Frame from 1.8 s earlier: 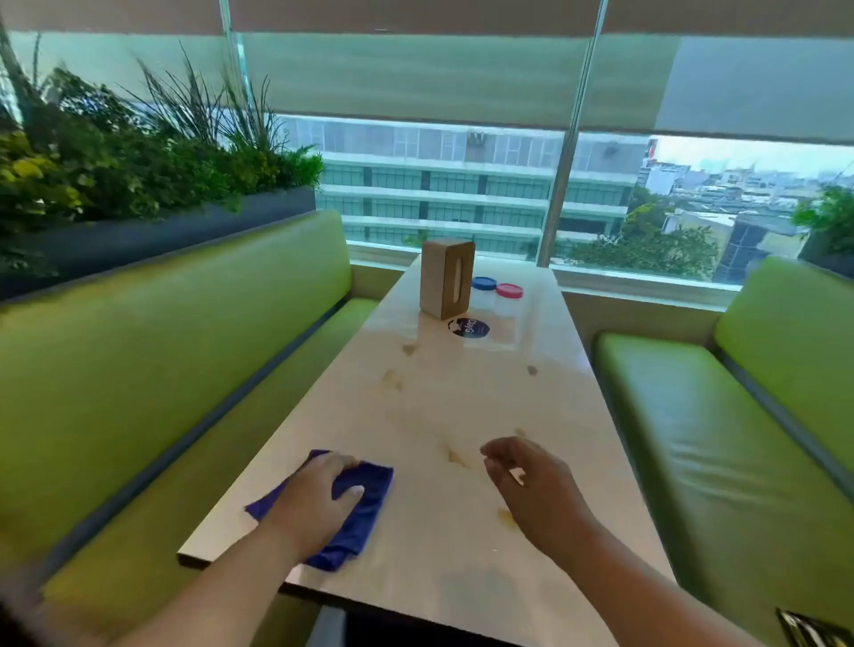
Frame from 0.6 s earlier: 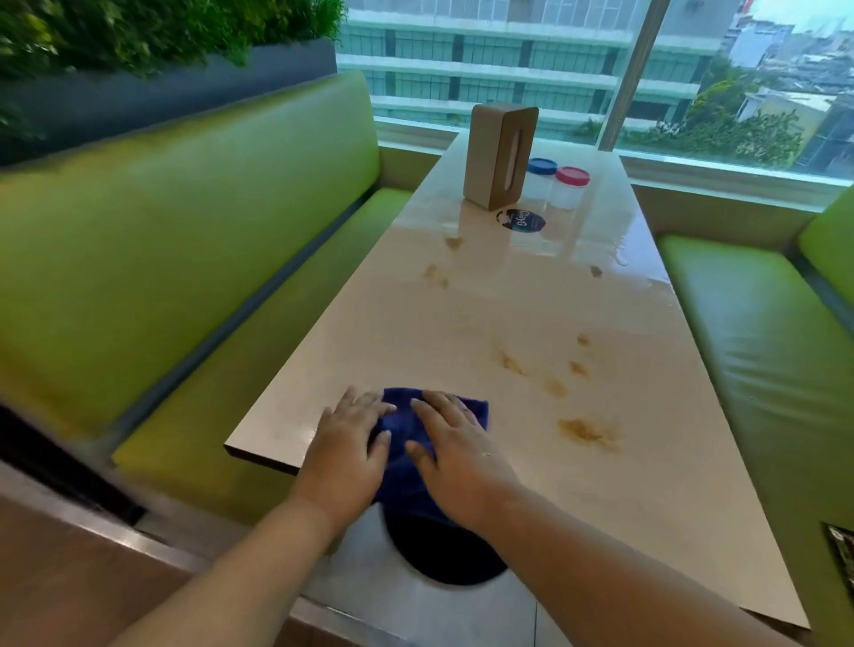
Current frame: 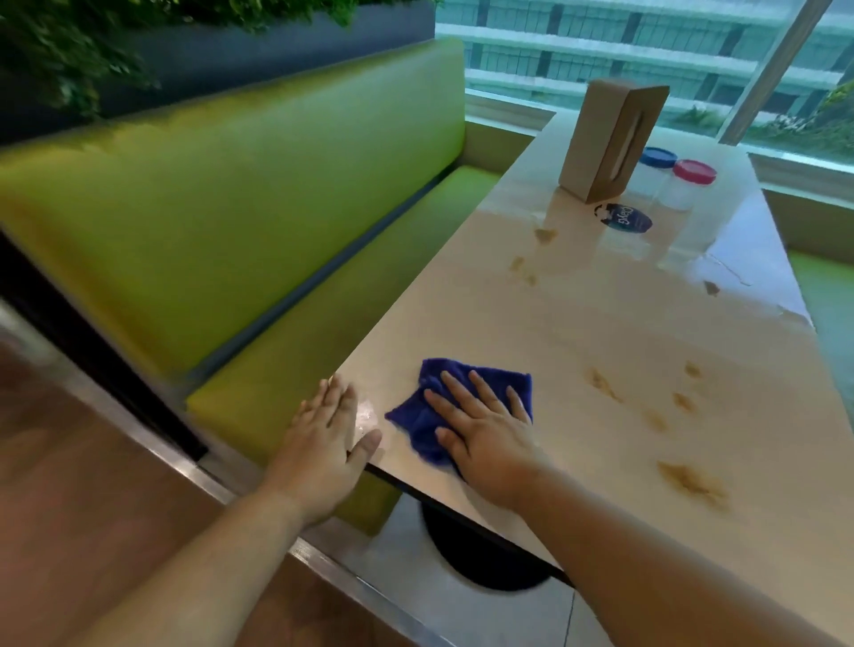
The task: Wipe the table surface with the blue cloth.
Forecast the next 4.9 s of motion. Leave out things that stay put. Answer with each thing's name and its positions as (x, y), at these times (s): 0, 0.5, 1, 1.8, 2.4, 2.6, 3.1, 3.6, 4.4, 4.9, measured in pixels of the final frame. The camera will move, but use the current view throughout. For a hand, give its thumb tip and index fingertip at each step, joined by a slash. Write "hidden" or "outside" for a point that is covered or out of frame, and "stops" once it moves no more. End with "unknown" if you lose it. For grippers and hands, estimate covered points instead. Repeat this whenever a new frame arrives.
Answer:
blue cloth: (460, 408) (431, 343) (445, 369) (567, 500) (730, 584) (732, 614) (830, 612) (838, 572) (783, 544) (753, 527)
left hand: (378, 431)/(349, 371) (391, 454)/(328, 351) (386, 454)/(345, 369) (466, 446)/(436, 371) (494, 464)/(460, 388) (495, 465)/(460, 389) (509, 456)/(474, 386) (519, 465)/(486, 394) stops
right hand: (438, 421)/(429, 382) (400, 358)/(393, 326) (419, 379)/(419, 342) (566, 525)/(527, 458) (715, 586)/(685, 538) (710, 622)/(685, 568) (804, 625)/(783, 541) (769, 534)/(777, 520) (741, 537)/(741, 483) (740, 499)/(726, 458)

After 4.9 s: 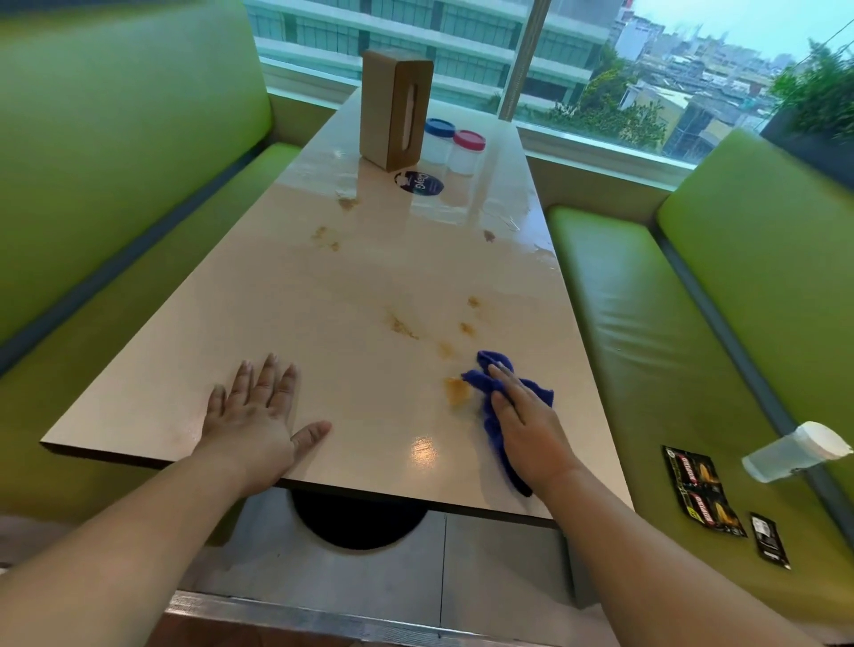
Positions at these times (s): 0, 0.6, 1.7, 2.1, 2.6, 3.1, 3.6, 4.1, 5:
blue cloth: (507, 407) (504, 408) (489, 412) (457, 412) (360, 396) (354, 434) (517, 445) (576, 419) (538, 326)
left hand: (328, 415)/(291, 357) (326, 415)/(290, 358) (313, 424)/(289, 367) (244, 450)/(265, 394) (164, 448)/(172, 422) (180, 416)/(194, 396) (334, 407)/(343, 395) (457, 400)/(408, 364) (437, 390)/(385, 369)
right hand: (496, 389)/(487, 362) (478, 413)/(475, 375) (431, 420)/(443, 376) (413, 421)/(418, 375) (318, 408)/(319, 366) (322, 448)/(305, 408) (491, 450)/(479, 409) (558, 431)/(534, 393) (519, 332)/(504, 307)

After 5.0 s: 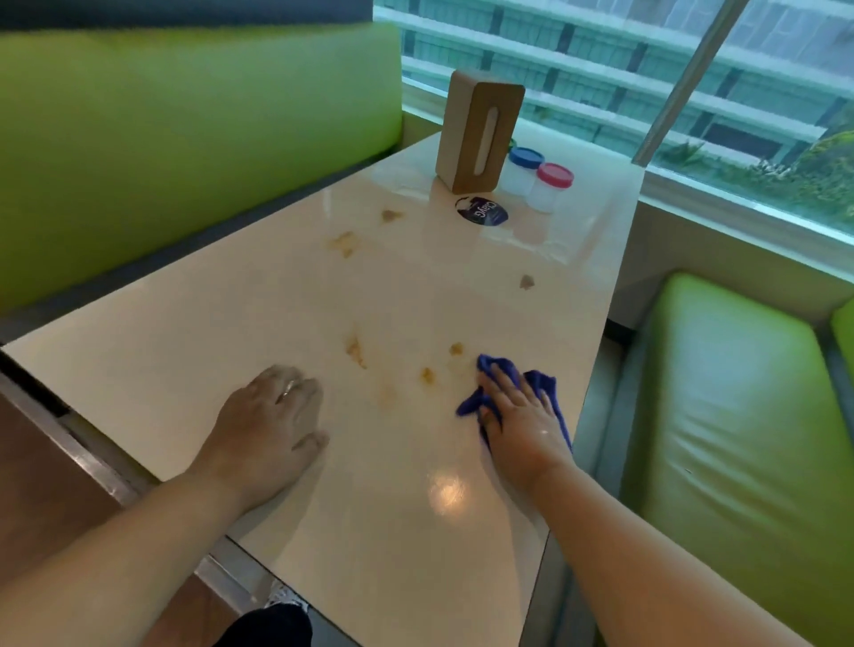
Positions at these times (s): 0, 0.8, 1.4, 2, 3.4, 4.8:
blue cloth: (515, 400) (510, 364) (508, 378) (518, 364) (475, 372) (440, 427)
left hand: (330, 430)/(310, 387) (307, 399)/(277, 351) stops
right hand: (486, 400)/(484, 364) (485, 365)/(479, 334) (498, 379)/(481, 357) (509, 364)/(492, 349) (438, 373)/(443, 335) (410, 442)/(406, 392)

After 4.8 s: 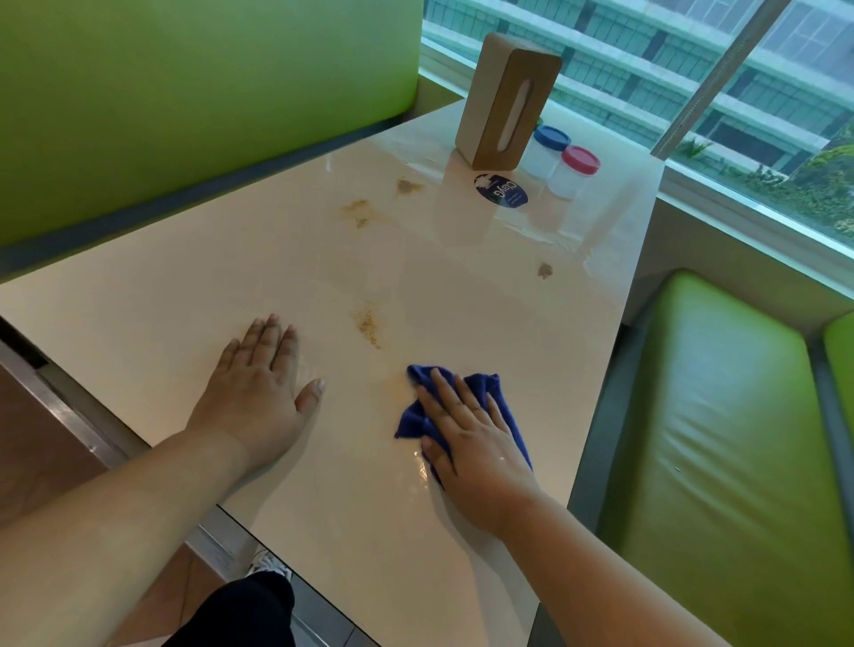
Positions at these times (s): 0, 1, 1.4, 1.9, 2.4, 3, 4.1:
blue cloth: (458, 418) (416, 437) (390, 420) (358, 400) (343, 373) (329, 379) (344, 353)
left hand: (320, 377)/(288, 323) (470, 467)/(465, 404) (432, 443)/(441, 382) (405, 416)/(407, 364) (395, 403)/(397, 345) (383, 412)/(384, 349) (399, 373)/(388, 319)
right hand: (425, 430)/(423, 378) (518, 398)/(526, 371) stops

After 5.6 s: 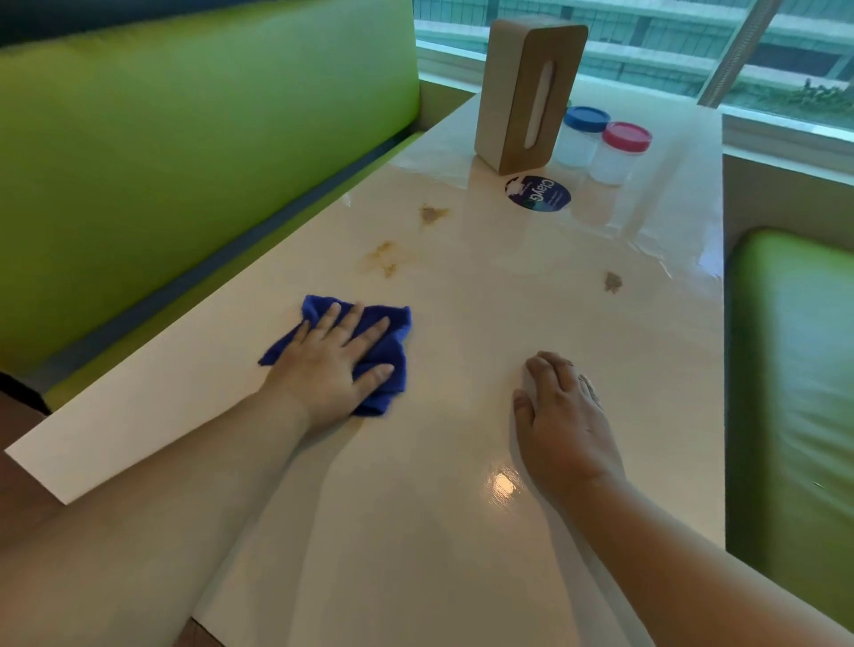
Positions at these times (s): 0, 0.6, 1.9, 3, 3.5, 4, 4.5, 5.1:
blue cloth: (343, 352) (364, 347) (472, 395) (645, 553) (618, 421) (587, 379) (551, 363) (627, 320)
left hand: (389, 365)/(382, 313) (415, 345)/(401, 306) (333, 415)/(342, 380) (440, 493)/(418, 430) (480, 408)/(432, 367) (490, 396)/(444, 347) (488, 391)/(442, 344) (517, 311)/(492, 288)
right hand: (525, 390)/(529, 363) (525, 390)/(531, 364) (422, 409)/(425, 361) (616, 572)/(589, 498) (588, 433)/(571, 383) (567, 399)/(543, 355) (551, 364)/(506, 361) (617, 297)/(597, 312)

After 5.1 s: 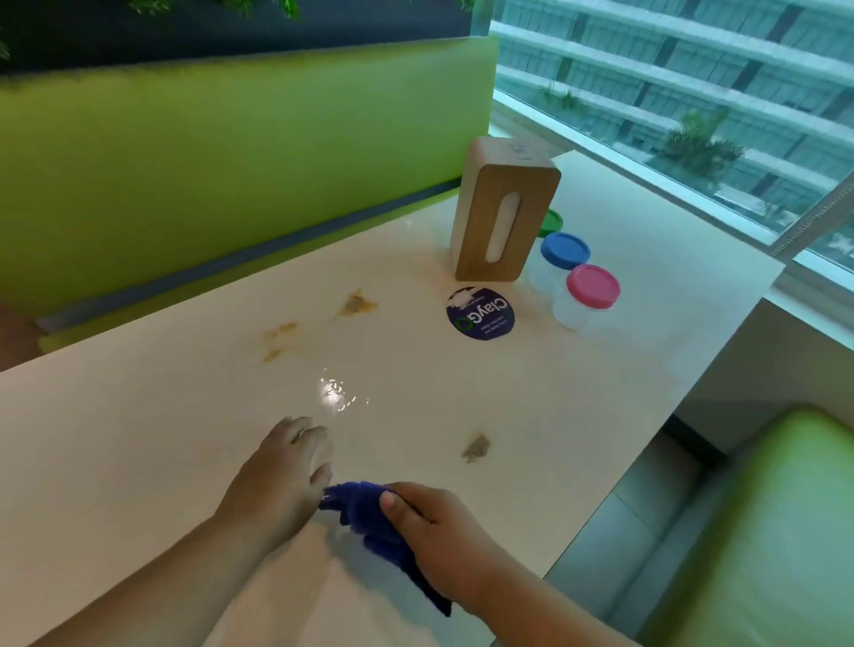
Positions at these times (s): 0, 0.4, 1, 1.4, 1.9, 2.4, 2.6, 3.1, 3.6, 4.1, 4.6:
blue cloth: (380, 527) (565, 429) (588, 365) (439, 366) (380, 366) (347, 376) (357, 369) (358, 355) (385, 359) (395, 356) (395, 328)
left hand: (328, 453)/(329, 417) (384, 444)/(386, 410) (380, 434)/(352, 381) (355, 458)/(308, 388) (352, 458)/(305, 388) (328, 456)/(262, 386) (328, 454)/(264, 385) (325, 457)/(263, 387) (327, 459)/(264, 388) (297, 413)/(221, 364) (288, 409)/(206, 360)
right hand: (384, 496)/(361, 503) (576, 405)/(546, 398) (603, 345)/(578, 337) (432, 342)/(423, 339) (339, 395)/(347, 353) (314, 405)/(307, 370) (354, 372)/(341, 362) (324, 367)/(327, 334) (345, 374)/(352, 339) (366, 369)/(368, 335) (374, 335)/(374, 300)

